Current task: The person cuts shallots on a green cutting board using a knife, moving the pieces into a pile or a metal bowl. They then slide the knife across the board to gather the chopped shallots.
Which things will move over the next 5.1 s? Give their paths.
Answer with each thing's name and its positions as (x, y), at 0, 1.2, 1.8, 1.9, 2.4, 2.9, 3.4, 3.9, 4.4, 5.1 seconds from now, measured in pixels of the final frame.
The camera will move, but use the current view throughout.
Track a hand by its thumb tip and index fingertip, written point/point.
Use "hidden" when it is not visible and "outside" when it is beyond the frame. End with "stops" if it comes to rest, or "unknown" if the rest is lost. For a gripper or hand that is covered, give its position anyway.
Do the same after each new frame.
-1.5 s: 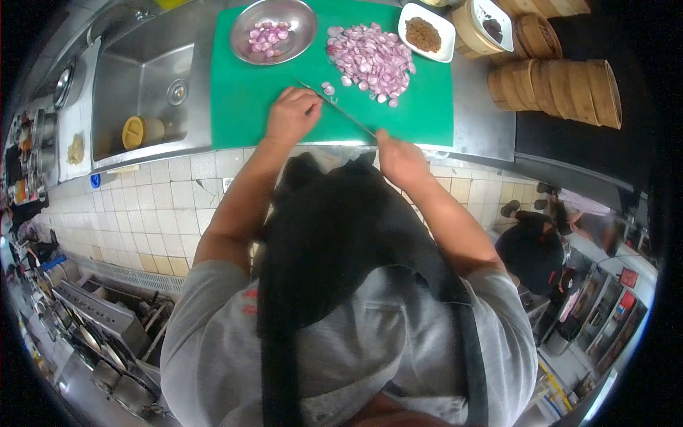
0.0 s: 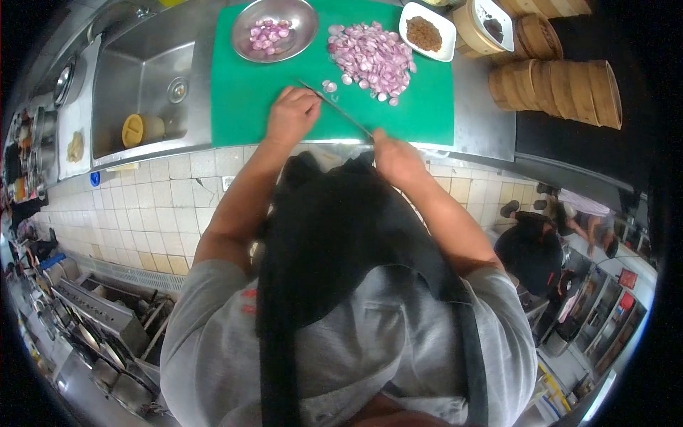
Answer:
kitchen knife: (344, 112) (369, 96) (367, 94) (359, 104) (344, 108) stops
left hand: (316, 102)/(317, 101) (284, 37)/(286, 34) (313, 108)/(312, 96) (314, 109)/(314, 100) (317, 104)/(316, 100) stops
right hand: (384, 145)/(379, 138) (397, 131)/(399, 124) (396, 133)/(399, 126) (390, 137)/(392, 129) (389, 142)/(388, 136) (390, 145)/(386, 139) (387, 144)/(384, 139) stops

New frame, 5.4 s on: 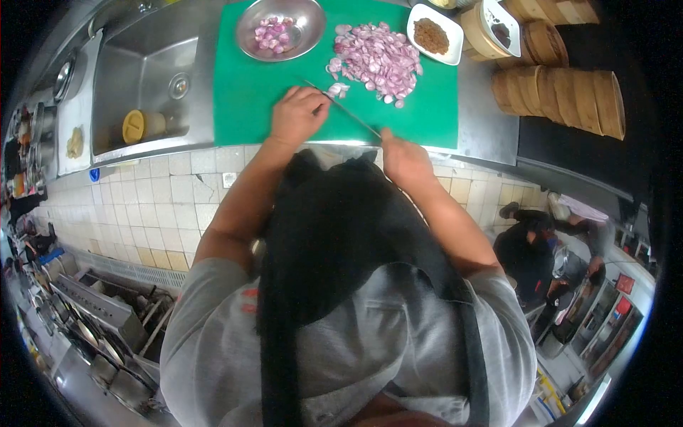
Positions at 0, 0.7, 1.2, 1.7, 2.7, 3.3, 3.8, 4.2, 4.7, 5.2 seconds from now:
kitchen knife: (349, 113) (350, 110) (347, 113) (380, 96) (450, 146) (376, 109) (361, 109) (363, 118) stops
peeled shallot: hidden hidden hidden hidden hidden (323, 83) (342, 106) stops
left hand: (323, 101)/(323, 102) (324, 103)/(324, 104) (323, 103)/(321, 104) (320, 106)/(319, 91) (297, 34)/(297, 24) (324, 86)/(324, 76) (338, 110)/(338, 106) stops
right hand: (391, 147)/(384, 136) (392, 146)/(387, 136) (383, 146)/(385, 141) (410, 130)/(412, 119) (465, 172)/(468, 164) (406, 143)/(408, 139) (395, 149)/(393, 139) (406, 162)/(403, 148) (400, 155)/(394, 140) (400, 159)/(394, 146)

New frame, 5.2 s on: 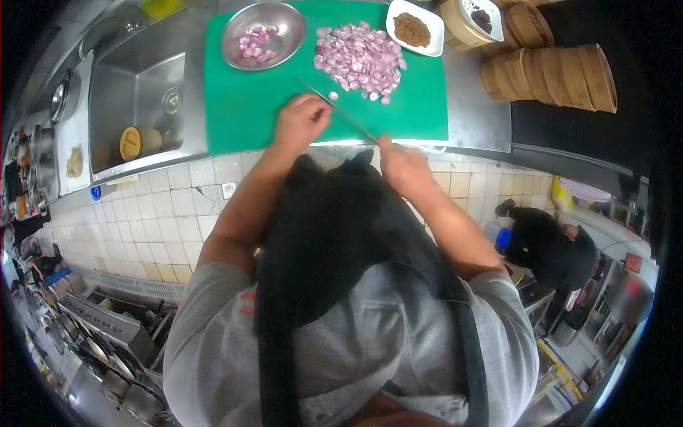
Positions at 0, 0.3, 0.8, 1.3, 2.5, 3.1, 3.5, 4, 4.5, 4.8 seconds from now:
kitchen knife: (347, 116) (344, 115) (358, 108) (353, 116) (357, 111) (349, 110) (349, 113) (355, 114) (343, 119) (344, 122)
left hand: (326, 109)/(326, 107) (326, 110)/(325, 107) (332, 106)/(333, 103) (331, 107)/(331, 105) (330, 106)/(331, 106) (331, 106)/(332, 104) (330, 106)/(330, 105) (285, 96)/(283, 91) (269, 32)/(269, 25) (276, 32)/(271, 32)

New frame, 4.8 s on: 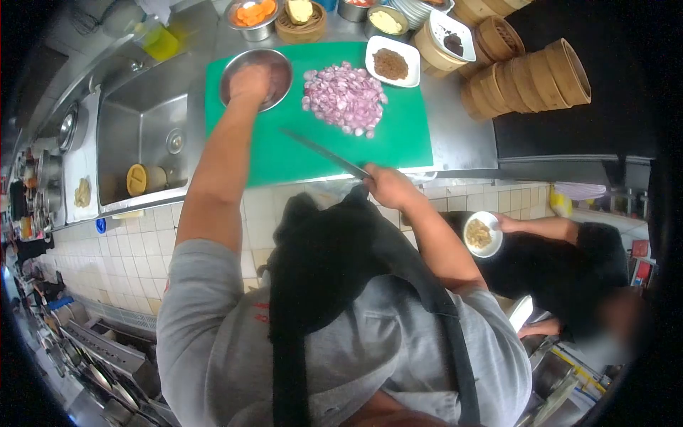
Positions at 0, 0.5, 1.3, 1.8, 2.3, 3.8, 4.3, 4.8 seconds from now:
kitchen knife: (333, 158) (342, 145) (332, 155) (329, 154) (322, 152) (316, 154) stops
peeled shallot: hidden (301, 129) (295, 143) (298, 145) stops
left hand: (268, 77)/(263, 77) (303, 130)/(303, 123) (293, 150)/(296, 146) (294, 152)/(297, 148) (294, 152)/(296, 149) stops
right hand: (367, 181)/(367, 174) (368, 168)/(368, 161) (371, 175)/(374, 169) (369, 175)/(370, 170) (368, 173)/(362, 166) (359, 174)/(353, 166) (358, 177)/(353, 171) (362, 178)/(357, 172)

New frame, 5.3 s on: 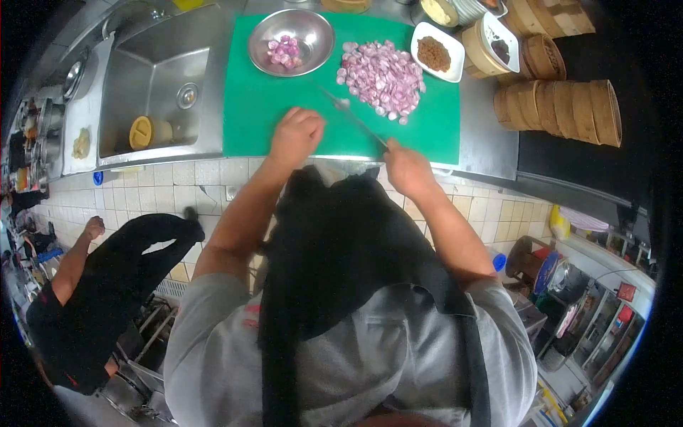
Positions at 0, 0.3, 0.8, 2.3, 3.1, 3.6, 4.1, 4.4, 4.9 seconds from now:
kitchen knife: (356, 121) (360, 131) (345, 149) (354, 131) (349, 130) (355, 125) (352, 129) stops
left hand: (319, 125)/(321, 122) (297, 100)/(296, 92) (294, 52)/(298, 45) (327, 124)/(328, 123) stops
right hand: (390, 156)/(390, 151) (391, 160)/(394, 153) (379, 171)/(380, 166) (397, 159)/(392, 152) (394, 163)/(387, 154) (388, 157)/(392, 151) (393, 162)/(391, 156) stops

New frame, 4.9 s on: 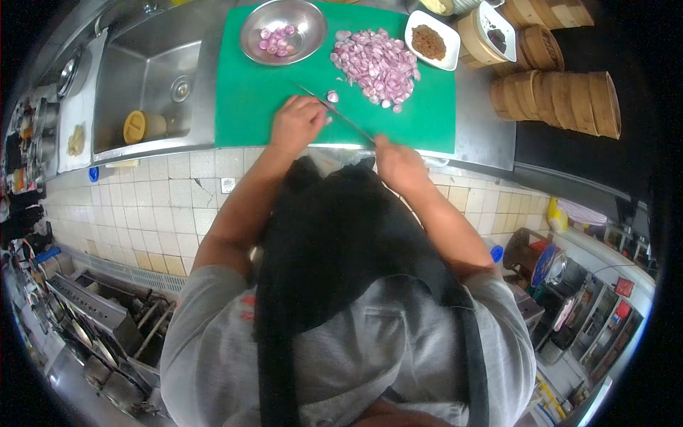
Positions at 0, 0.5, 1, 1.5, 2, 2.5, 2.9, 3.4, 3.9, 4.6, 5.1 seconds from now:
kitchen knife: (343, 117) (347, 118) (349, 109) (367, 93) (444, 94) (442, 110) (410, 91) (399, 101) (375, 123) (348, 125) (337, 120)
peeled shallot: hidden hidden hidden hidden hidden hidden hidden hidden (305, 63) (312, 109) (315, 110)
left hand: (322, 111)/(322, 110) (322, 111)/(321, 111) (318, 111)/(319, 108) (314, 115)/(308, 92) (393, 107)/(386, 63) (301, 37)/(298, 32) (291, 45)/(289, 43) (297, 46)/(293, 39) (306, 70)/(302, 62) (313, 114)/(313, 109) (312, 116)/(311, 112)
right hand: (384, 150)/(382, 145) (383, 152)/(386, 146) (383, 148)/(385, 141) (406, 130)/(406, 111) (487, 137)/(486, 117) (484, 167)/(489, 151) (443, 144)/(436, 138) (433, 149)/(427, 146) (412, 159)/(409, 158) (389, 157)/(382, 142) (383, 153)/(376, 142)

